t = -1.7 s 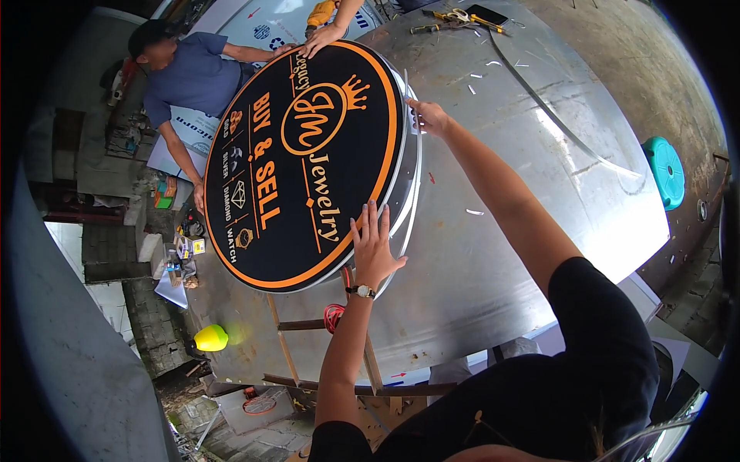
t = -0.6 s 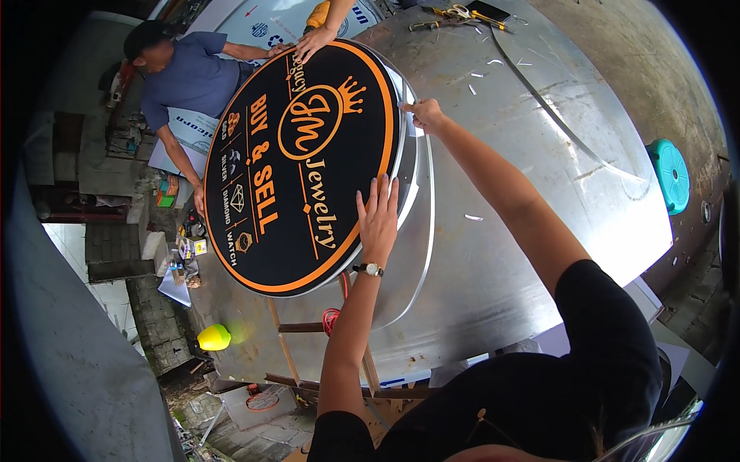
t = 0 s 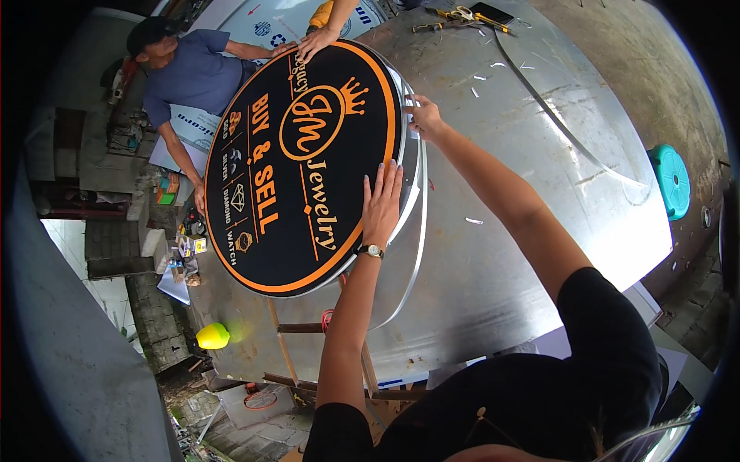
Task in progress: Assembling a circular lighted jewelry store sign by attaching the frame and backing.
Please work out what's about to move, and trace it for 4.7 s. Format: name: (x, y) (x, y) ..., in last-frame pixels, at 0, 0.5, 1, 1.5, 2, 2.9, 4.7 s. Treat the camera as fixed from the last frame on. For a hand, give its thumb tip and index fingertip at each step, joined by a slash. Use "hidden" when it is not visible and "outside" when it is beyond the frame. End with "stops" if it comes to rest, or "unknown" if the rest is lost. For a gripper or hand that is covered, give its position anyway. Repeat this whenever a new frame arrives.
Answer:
white metal edge trim strip: (424, 185) (419, 178) (419, 171) (420, 166) (421, 165) (409, 183) (409, 151)
left hand: (391, 194)/(398, 166) (389, 193)/(399, 163) (396, 192)/(404, 163) (394, 192)/(401, 164) (394, 191)/(402, 165) (404, 206)/(397, 165) (410, 197)/(404, 157)
right hand: (402, 108)/(404, 100) (408, 98)/(402, 101) (410, 101)/(412, 91) (412, 101)/(411, 97) (413, 102)/(405, 102) (405, 126)/(406, 112) unknown

